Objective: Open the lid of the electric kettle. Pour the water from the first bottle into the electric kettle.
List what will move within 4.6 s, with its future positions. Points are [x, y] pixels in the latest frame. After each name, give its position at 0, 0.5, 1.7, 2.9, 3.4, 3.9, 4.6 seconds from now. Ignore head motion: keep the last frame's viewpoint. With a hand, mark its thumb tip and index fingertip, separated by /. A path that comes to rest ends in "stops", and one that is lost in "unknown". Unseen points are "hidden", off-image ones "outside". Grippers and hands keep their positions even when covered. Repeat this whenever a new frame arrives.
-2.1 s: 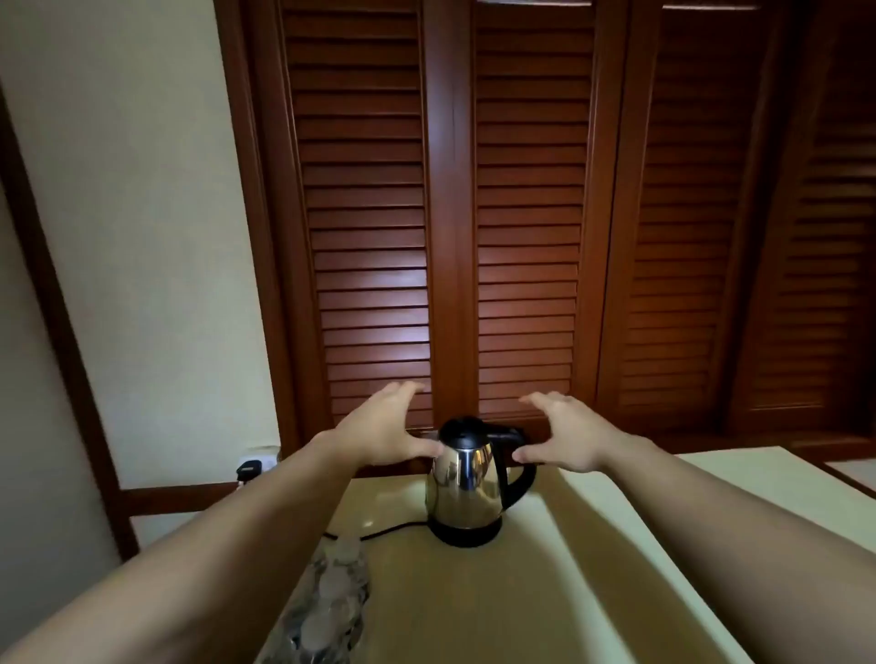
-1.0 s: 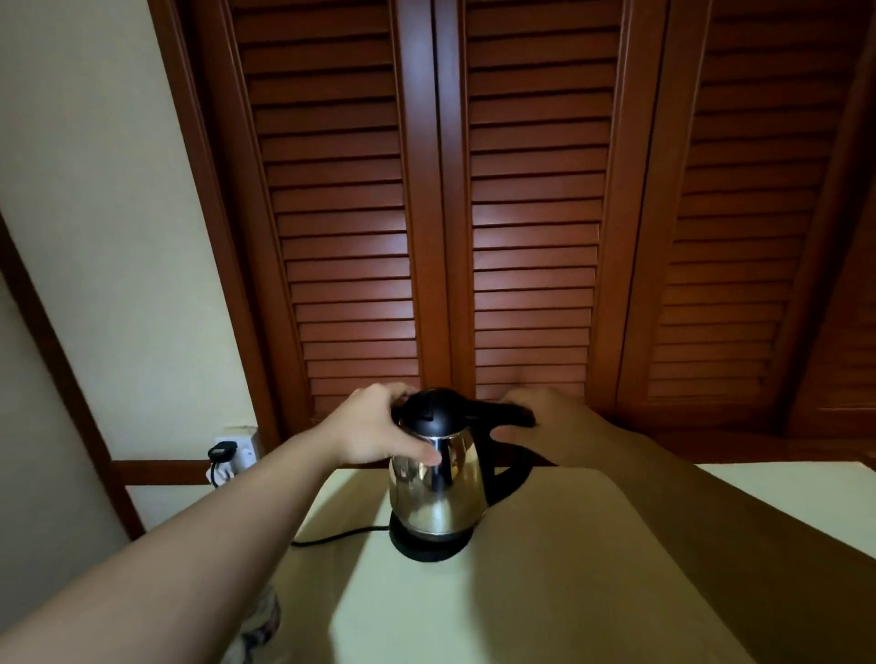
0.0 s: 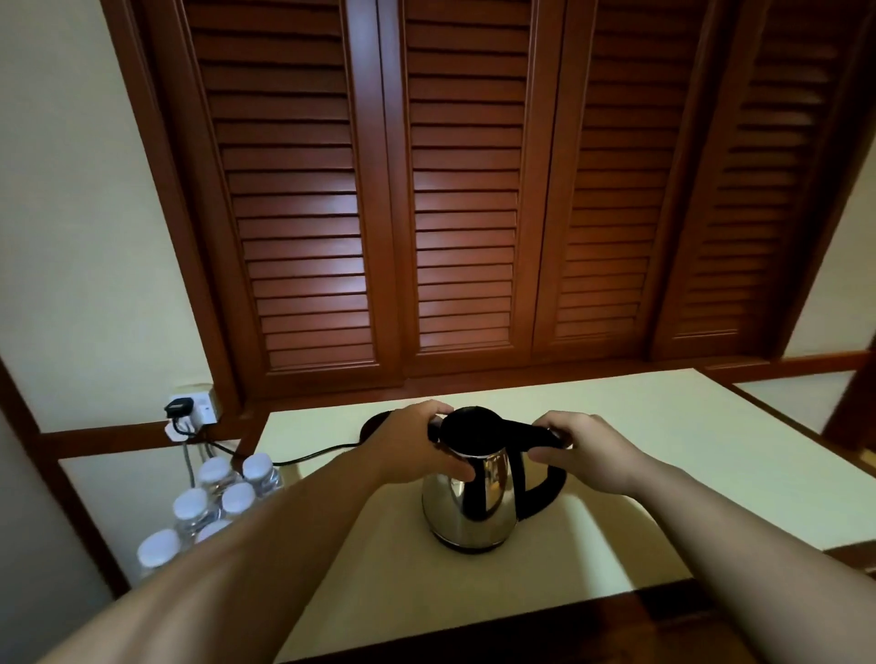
steel electric kettle with hinged lid: [471, 482] [472, 488] [485, 442] stops
water bottle with blue label: [213, 534] [213, 534] [213, 534] [213, 534] [220, 559] [334, 543] [469, 509]
white bottle cap: [212, 530] [212, 530] [212, 530] [212, 530] [217, 531] [341, 514] [481, 474]
left hand: [471, 472]/[458, 417] [467, 473]/[450, 418] [467, 453]/[434, 395] [291, 599]/[265, 584] [238, 530]/[202, 543] [369, 515]/[330, 516] [497, 489]/[474, 468]
right hand: [532, 455]/[535, 447] [478, 479]/[454, 417] [543, 449]/[565, 386] [437, 595]/[439, 552] [443, 605]/[450, 566] [463, 579]/[454, 524] [533, 503]/[534, 486]

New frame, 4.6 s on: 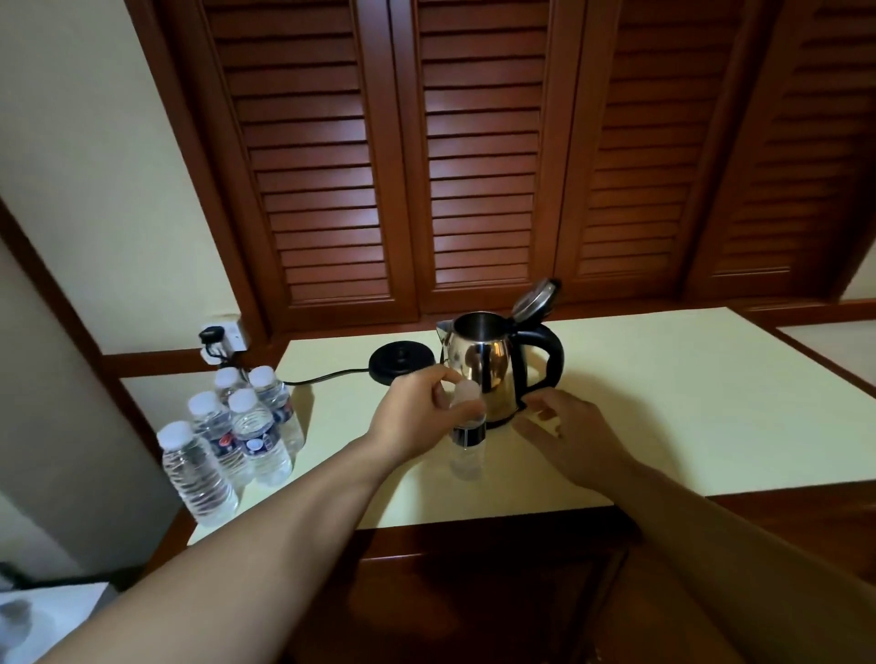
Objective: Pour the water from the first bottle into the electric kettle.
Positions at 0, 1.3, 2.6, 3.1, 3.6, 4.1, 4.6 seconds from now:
water bottle with blue label: [468, 431] [479, 430] [450, 417] [431, 341] [424, 331] [414, 326] [408, 312]
left hand: [480, 404]/[461, 386] [476, 446]/[458, 416] [470, 441]/[448, 422] [454, 360]/[436, 342] [446, 348]/[427, 328] [422, 345]/[413, 319] [411, 326]/[408, 299]
right hand: [514, 420]/[519, 405] [440, 396]/[481, 387] [503, 452]/[517, 417] [513, 466]/[525, 423] stops

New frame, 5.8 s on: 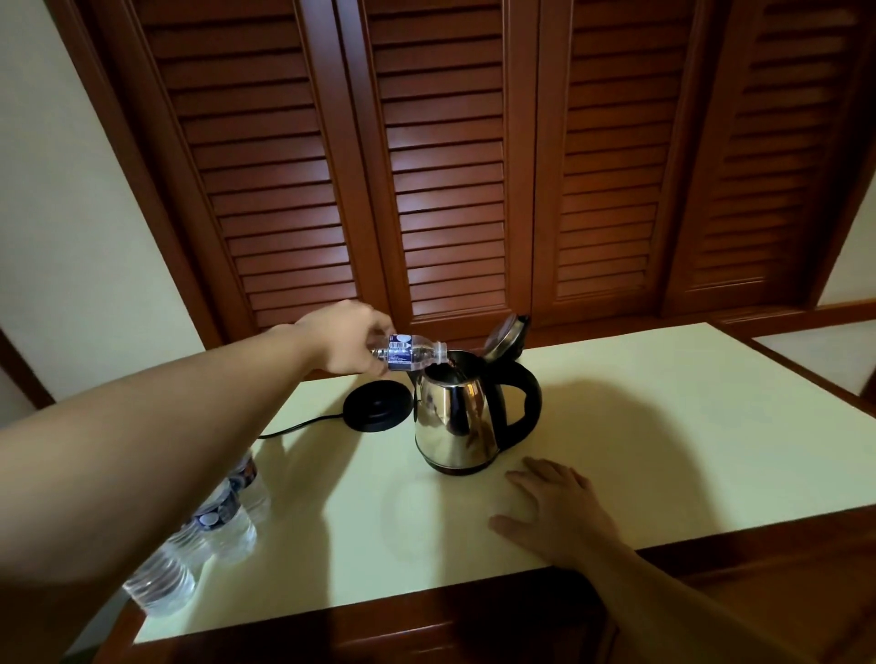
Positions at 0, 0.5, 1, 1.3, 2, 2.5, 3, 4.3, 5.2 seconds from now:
water bottle with blue label: [397, 352] [402, 355] [401, 352] [402, 349] [392, 355] [379, 428] [397, 470] [447, 483] [494, 482]
white bottle cap: hidden hidden hidden hidden hidden hidden hidden [493, 470] [535, 463]
left hand: [385, 371]/[391, 342] [389, 372]/[398, 342] [391, 373]/[398, 341] [390, 369]/[390, 331] [382, 373]/[381, 340] [384, 452]/[366, 434] [403, 497]/[390, 470] [449, 507]/[449, 452] [505, 508]/[501, 452]
right hand: [493, 517]/[509, 466] [495, 516]/[508, 466] [493, 515]/[508, 465] [493, 516]/[508, 465] [493, 514]/[508, 465] [490, 515]/[507, 470] [478, 476]/[480, 477] [495, 444]/[499, 455] [530, 464]/[549, 465]

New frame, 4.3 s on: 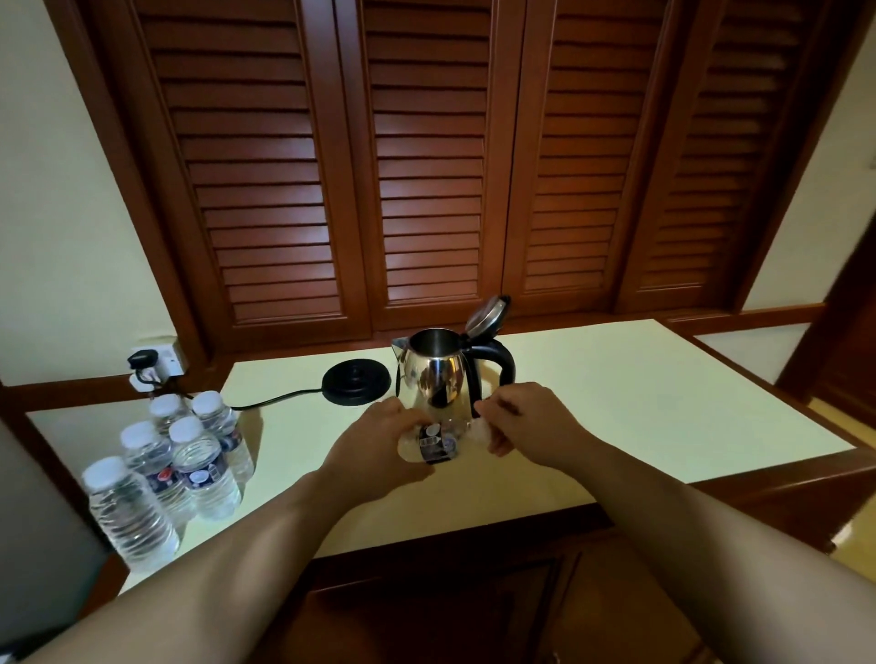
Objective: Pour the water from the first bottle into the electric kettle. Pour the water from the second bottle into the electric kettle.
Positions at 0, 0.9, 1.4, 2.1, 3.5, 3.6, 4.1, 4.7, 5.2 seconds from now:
water bottle with blue label: [434, 444] [481, 444] [613, 430] [782, 391] [766, 372] stops
white bottle cap: [479, 429] [517, 421] [681, 402] [841, 347] [815, 330] [815, 330] hidden hidden hidden
left hand: [435, 465]/[435, 418] [485, 466]/[482, 418] [626, 455]/[602, 403] [679, 434]/[638, 403] [639, 445]/[616, 406] [613, 445]/[596, 409] [446, 473]/[434, 444] [282, 522]/[277, 509] [171, 529]/[123, 550]
right hand: [479, 408]/[482, 418] [511, 424]/[525, 427] [661, 405]/[668, 407] [816, 357]/[829, 352] [689, 419]/[693, 379] [656, 430]/[654, 388] [461, 480]/[451, 434] [379, 503]/[376, 462] [385, 504]/[379, 468]

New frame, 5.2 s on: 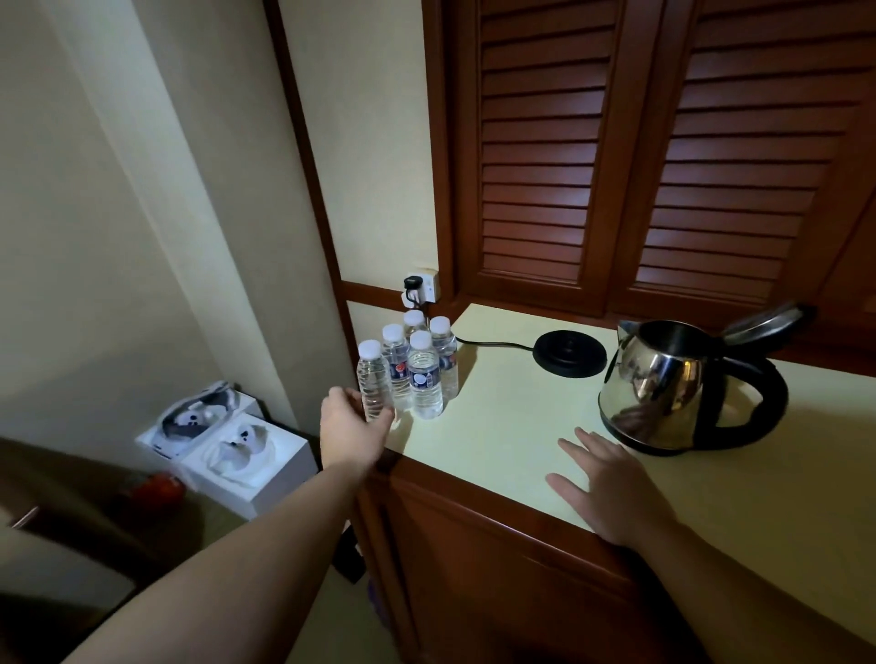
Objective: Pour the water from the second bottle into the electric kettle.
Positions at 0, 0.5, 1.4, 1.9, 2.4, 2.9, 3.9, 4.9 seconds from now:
clear unlabelled water bottle: [375, 386] [417, 401] [591, 436] [592, 437] [590, 432] [593, 427] [592, 412] [600, 312]
white bottle cap: [370, 349] [411, 361] [604, 389] [594, 388] [595, 385] [662, 409] hidden hidden
left hand: [392, 407]/[365, 406] [435, 418]/[410, 400] [592, 472]/[583, 447] [591, 471]/[589, 437] [591, 469]/[589, 435] [588, 469]/[587, 438] [601, 444]/[589, 411] [594, 336]/[599, 307]
right hand: [552, 476]/[559, 442] [556, 477]/[564, 448] [585, 393]/[608, 390] [584, 396]/[602, 397] [578, 397]/[590, 379] [653, 413]/[648, 396] [684, 482]/[703, 462] [688, 484]/[704, 465]

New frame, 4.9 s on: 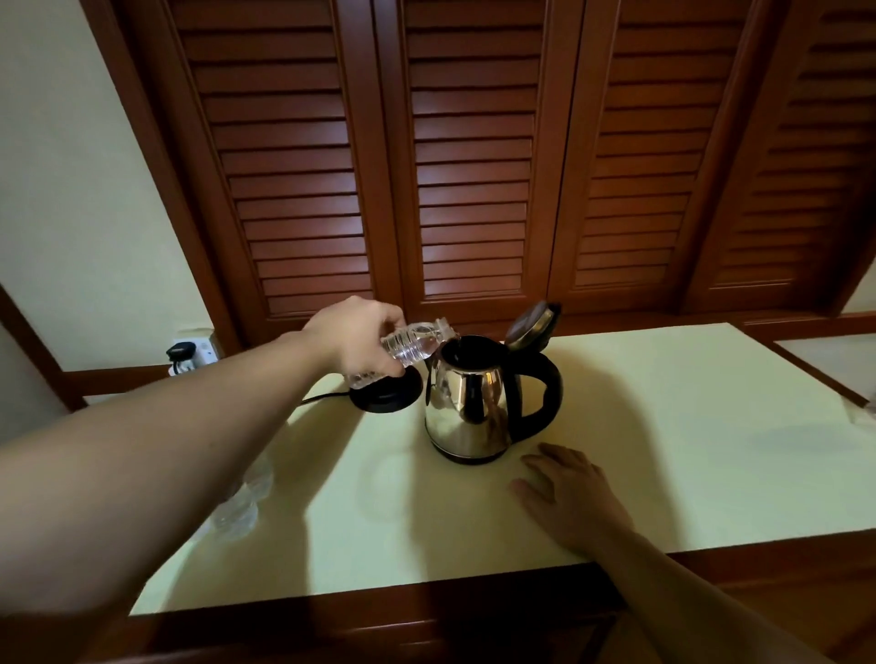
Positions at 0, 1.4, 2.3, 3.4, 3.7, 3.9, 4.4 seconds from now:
clear unlabelled water bottle: [402, 348] [403, 331] [412, 331] [408, 341] [400, 377] [424, 416] [494, 459]
left hand: [403, 374]/[400, 341] [388, 352]/[405, 316] [401, 351]/[413, 311] [410, 366]/[402, 338] [405, 401]/[389, 369] [424, 442]/[416, 402] [490, 485]/[494, 432]
right hand: [519, 480]/[524, 453] [518, 478]/[523, 453] [518, 479]/[523, 452] [523, 469]/[524, 453] [517, 488]/[528, 472] [523, 467]/[527, 454] [549, 450]/[543, 432]

